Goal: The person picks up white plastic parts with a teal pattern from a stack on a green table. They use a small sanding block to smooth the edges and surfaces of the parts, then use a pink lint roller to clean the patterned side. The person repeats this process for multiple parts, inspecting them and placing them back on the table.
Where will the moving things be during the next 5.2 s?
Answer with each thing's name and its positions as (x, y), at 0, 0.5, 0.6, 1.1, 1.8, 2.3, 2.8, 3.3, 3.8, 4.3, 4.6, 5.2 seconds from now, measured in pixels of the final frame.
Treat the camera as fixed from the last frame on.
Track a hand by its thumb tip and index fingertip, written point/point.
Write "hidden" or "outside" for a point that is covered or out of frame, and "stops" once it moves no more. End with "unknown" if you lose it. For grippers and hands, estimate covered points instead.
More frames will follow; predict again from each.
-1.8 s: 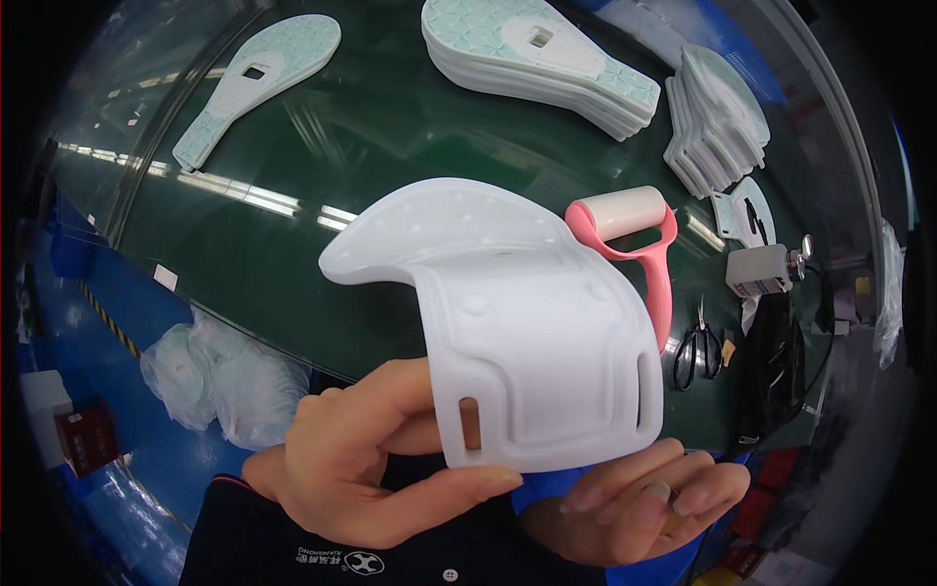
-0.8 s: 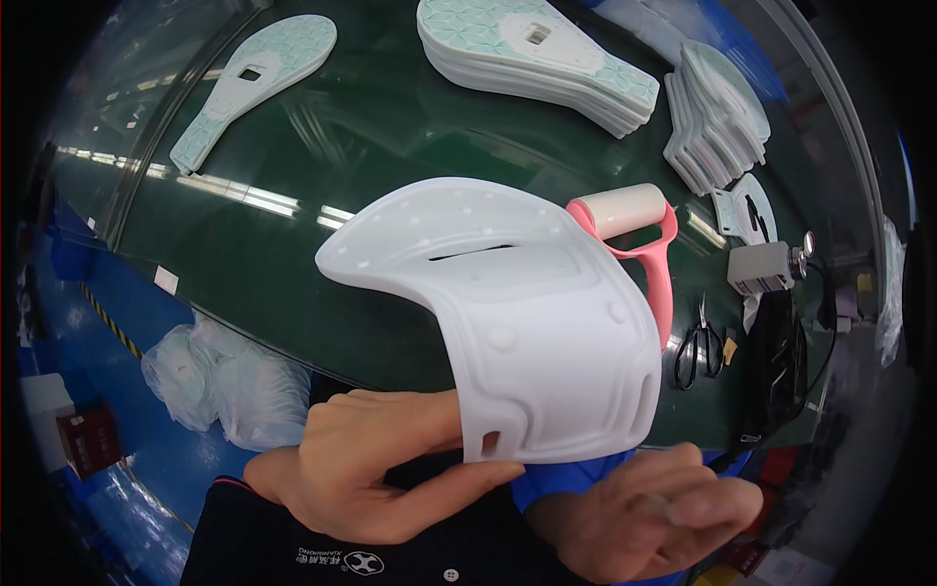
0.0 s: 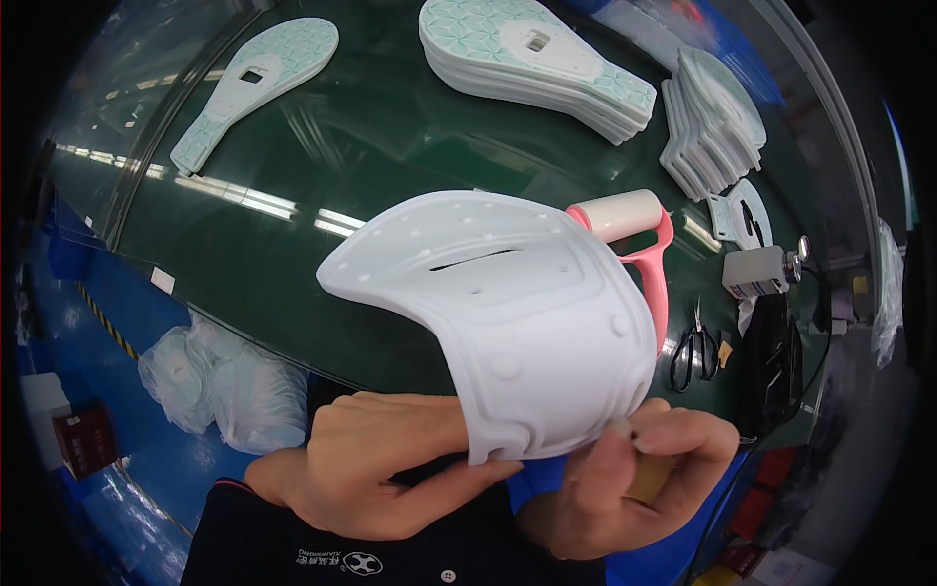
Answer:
white molded plastic part: (515, 308) (525, 305) (521, 307) (521, 308) (528, 313) (498, 295) (494, 287) (525, 289) (520, 290) (523, 291) (523, 297) (529, 302)
small tan sanding block: (649, 476) (716, 408) (724, 399) (675, 319) (675, 319) (675, 319) (707, 312) (681, 475) (652, 476) (624, 476) (608, 476) (605, 484)
left hand: (499, 462)/(515, 425) (509, 465)/(517, 406) (506, 476)/(516, 410) (498, 482)/(510, 412) (507, 465)/(511, 385) (445, 447)/(438, 365) (462, 442)/(463, 366) (503, 449)/(494, 369) (515, 449)/(501, 371) (519, 449)/(503, 380) (516, 447)/(506, 390) (524, 444)/(510, 394)
right hand: (585, 444)/(647, 438) (700, 492)/(714, 497) (741, 402)/(740, 384) (666, 395)/(638, 399) (635, 437)/(557, 405) (684, 326)/(698, 325) (715, 328)/(719, 328) (669, 486)/(726, 386) (657, 531)/(679, 454) (565, 478)/(642, 445) (551, 452)/(630, 435) (550, 454)/(621, 449)

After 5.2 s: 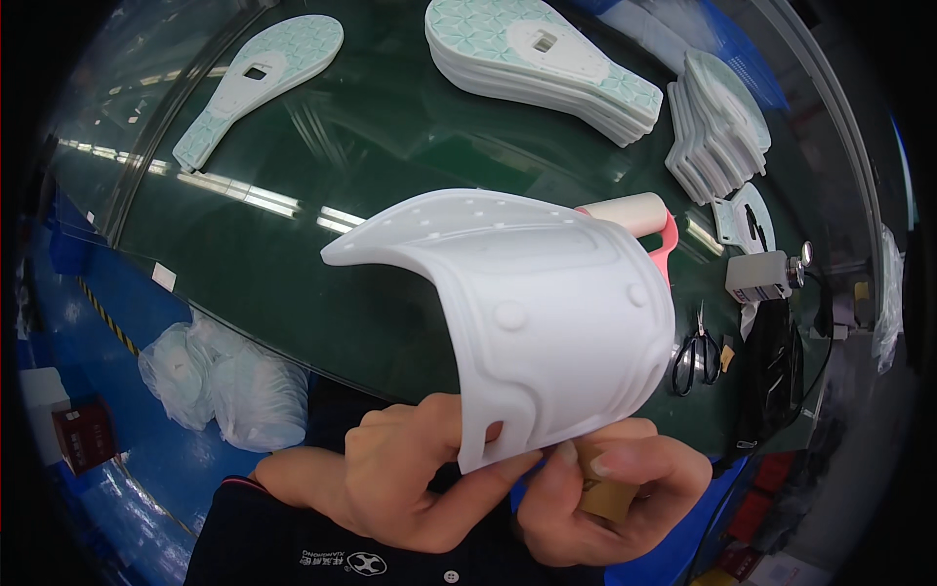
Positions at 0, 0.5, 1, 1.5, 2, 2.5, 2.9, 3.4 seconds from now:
white molded plastic part: (530, 305) (528, 302) (520, 302) (519, 299) (516, 296) (515, 299) (514, 296) (518, 290)
small tan sanding block: (605, 488) (622, 487) (610, 485) (618, 485) (612, 472) (646, 484) (625, 481) (610, 460)
left hand: (523, 447)/(510, 398) (525, 448)/(506, 402) (522, 449)/(512, 388) (520, 445)/(515, 385) (517, 437)/(513, 388) (530, 446)/(519, 386) (527, 449)/(519, 376) (519, 434)/(518, 378)
right hand: (550, 457)/(621, 453) (549, 444)/(618, 446) (553, 448)/(627, 450) (562, 442)/(615, 452) (556, 438)/(615, 443) (590, 468)/(656, 440) (574, 472)/(641, 445) (557, 431)/(631, 418)

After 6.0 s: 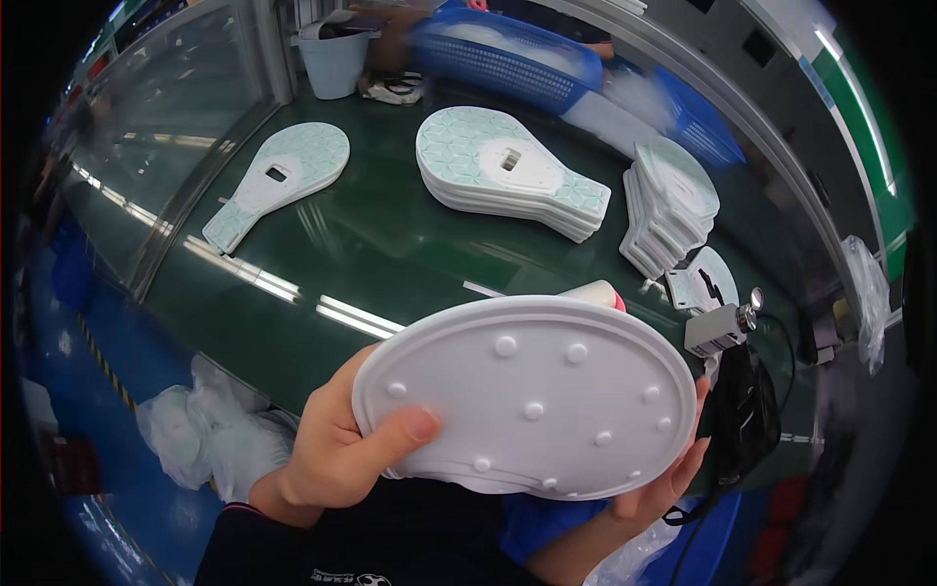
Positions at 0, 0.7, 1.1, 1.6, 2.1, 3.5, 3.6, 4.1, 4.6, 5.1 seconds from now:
white molded plastic part: (527, 398) (516, 406) (495, 409) (442, 416) (404, 405) (461, 417) (464, 418) (466, 422) (453, 440) (478, 470)
pink lint roller: (597, 296) (597, 296) (597, 296) (659, 324) (575, 411) (580, 326) stops
small tan sanding block: hidden hidden hidden (648, 380) (648, 380) (648, 380) (648, 380) (648, 378) (708, 396) (574, 494)
left hand: (432, 422)/(428, 341) (423, 442)/(408, 351) (402, 372)/(462, 348) (347, 395)/(445, 345) (335, 374)/(436, 312) (348, 387)/(425, 339) (352, 385)/(430, 339) (362, 393)/(446, 347) (373, 415)/(458, 400) (416, 456)/(503, 443)
right hand: (682, 441)/(682, 391) (570, 505)/(589, 428) (582, 442)/(614, 385) (676, 381)/(679, 366) (634, 465)/(663, 411) (662, 416)/(677, 404) (663, 418)/(678, 405) (653, 387)/(671, 381) (708, 401)/(723, 379) (543, 486)/(613, 464)

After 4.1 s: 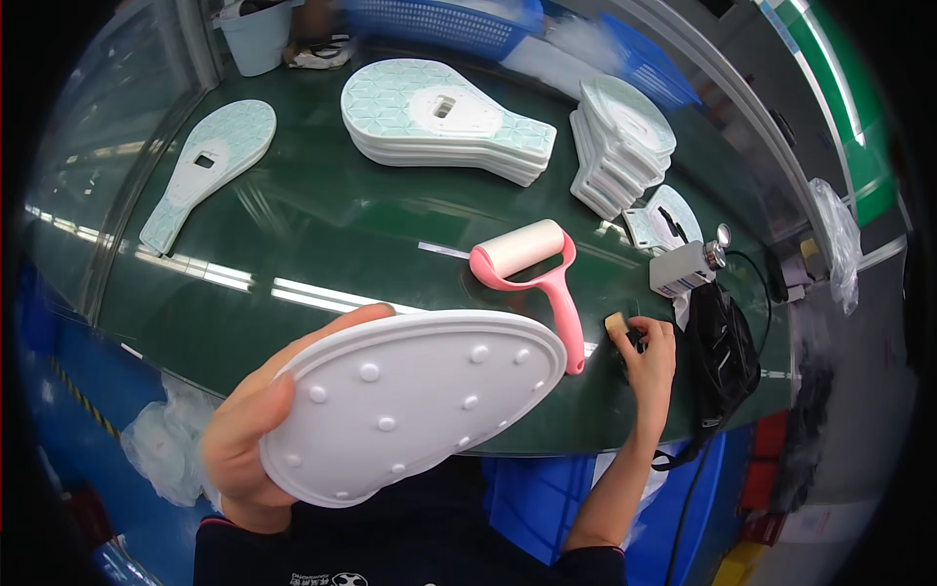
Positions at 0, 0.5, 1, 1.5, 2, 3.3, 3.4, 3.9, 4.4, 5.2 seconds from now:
white molded plastic part: (407, 401) (395, 424) (422, 460) (429, 460) (437, 454) (430, 436) (430, 440) (444, 438) (428, 434) (436, 435)
small tan sanding block: (616, 325) (686, 344) (542, 487) (531, 486) (602, 481) (659, 368) (664, 310) (618, 296) stops
left hand: (276, 384)/(379, 315) (297, 407)/(401, 374) (333, 459)/(456, 420) (345, 459)/(456, 424) (298, 427)/(419, 400) (267, 400)/(361, 376) (263, 403)/(351, 380) (272, 403)/(365, 381) (256, 396)/(364, 367) (244, 403)/(359, 361)
right hand: (623, 334)/(642, 327) (686, 349)/(700, 324) (502, 471)/(584, 440) (488, 461)/(555, 452) (576, 459)/(623, 430) (678, 353)/(687, 338) (681, 297)/(684, 289) (542, 427)/(540, 375) (589, 502)/(618, 324) (633, 429)/(656, 338)

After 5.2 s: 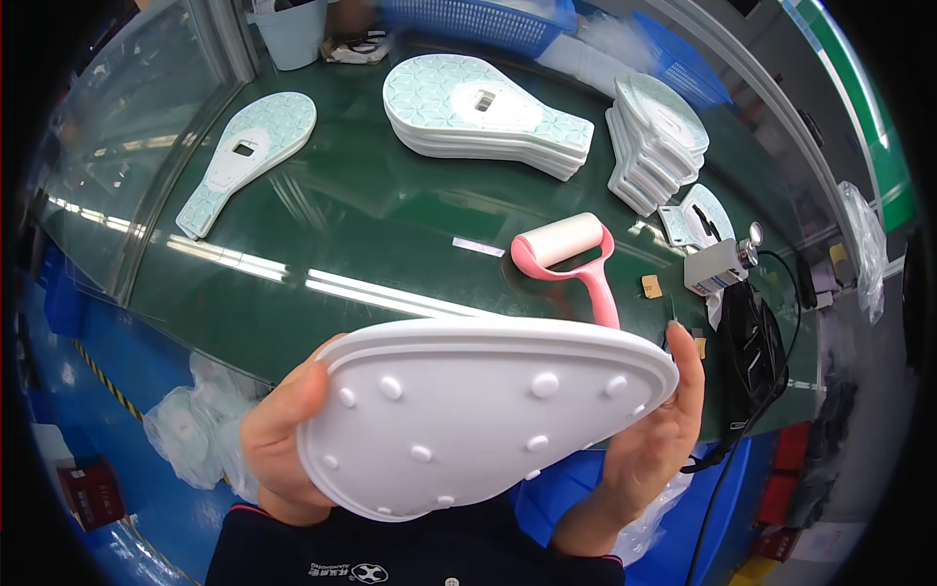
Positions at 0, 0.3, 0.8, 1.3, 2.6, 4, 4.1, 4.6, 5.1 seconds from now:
white molded plastic part: (476, 413) (471, 422) (433, 402) (422, 417) (416, 448) (400, 469) (426, 454) (412, 465) (425, 471)
small tan sanding block: (651, 286) (651, 286) (651, 286) (684, 289) (534, 478) (559, 515) (575, 486) (551, 494) (562, 492)
left hand: (282, 376)/(402, 338) (354, 448)/(421, 352) (292, 381)/(353, 337) (327, 415)/(403, 379) (327, 476)/(408, 448) (298, 483)/(424, 418) (350, 473)/(470, 405) (348, 495)/(481, 410) (363, 501)/(504, 413)
right hand: (668, 414)/(690, 327) (648, 372)/(692, 279) (659, 294)/(675, 286) (702, 288)/(700, 286) (518, 462)/(606, 422) (522, 484)/(623, 452) (559, 457)/(664, 440) (509, 456)/(600, 433) (495, 472)/(609, 452)

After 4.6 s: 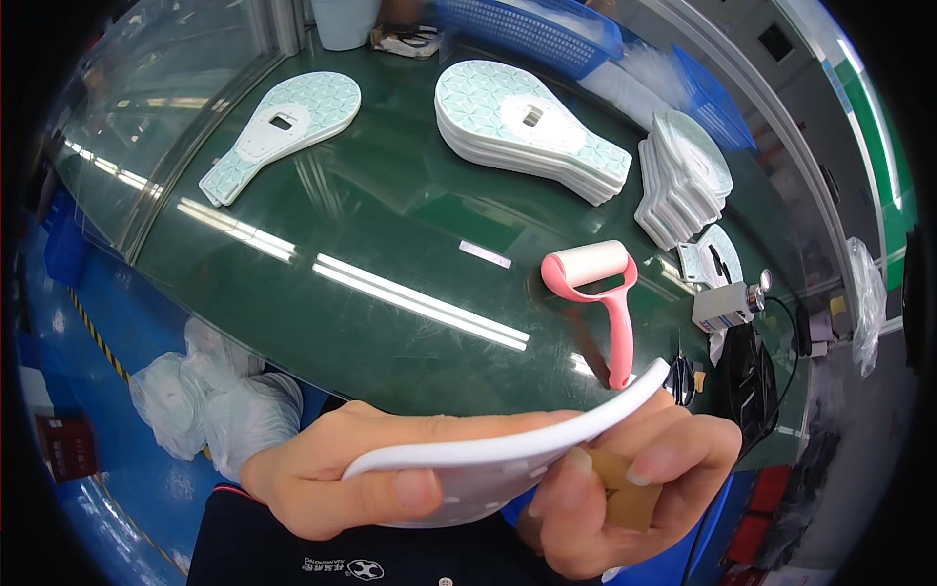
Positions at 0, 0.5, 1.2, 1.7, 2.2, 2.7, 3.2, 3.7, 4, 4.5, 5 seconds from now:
white molded plastic part: (490, 466) (505, 472) (485, 428) (480, 396) (473, 390) (472, 387) (494, 391) (488, 348) (515, 403) (560, 339) (574, 340)
pink lint roller: (600, 293) (600, 293) (600, 293) (769, 381) (690, 475) (765, 380) (723, 477) (684, 333) hidden hidden hidden
small tan sanding block: (624, 491) (627, 490) (655, 333) (655, 333) (655, 333) (655, 333) (655, 333) hidden hidden hidden hidden
left hand: (440, 496)/(546, 418) (459, 502)/(568, 422) (396, 427)/(471, 399) (402, 394)/(465, 360) (373, 379)/(457, 341) (352, 378)/(445, 334) (365, 374)/(445, 326) (367, 287)/(462, 262) (444, 310)/(547, 297) (402, 229)/(535, 219) (476, 435)/(495, 313)
right hand: (574, 460)/(655, 443) (558, 475)/(663, 458) (659, 336)/(682, 316) (809, 396)/(776, 375) (752, 482)/(722, 448) (789, 399)/(781, 364) (713, 467)/(697, 437) (718, 363)/(686, 364) (667, 343)/(669, 321) (668, 424)/(624, 372) (673, 436)/(633, 380)

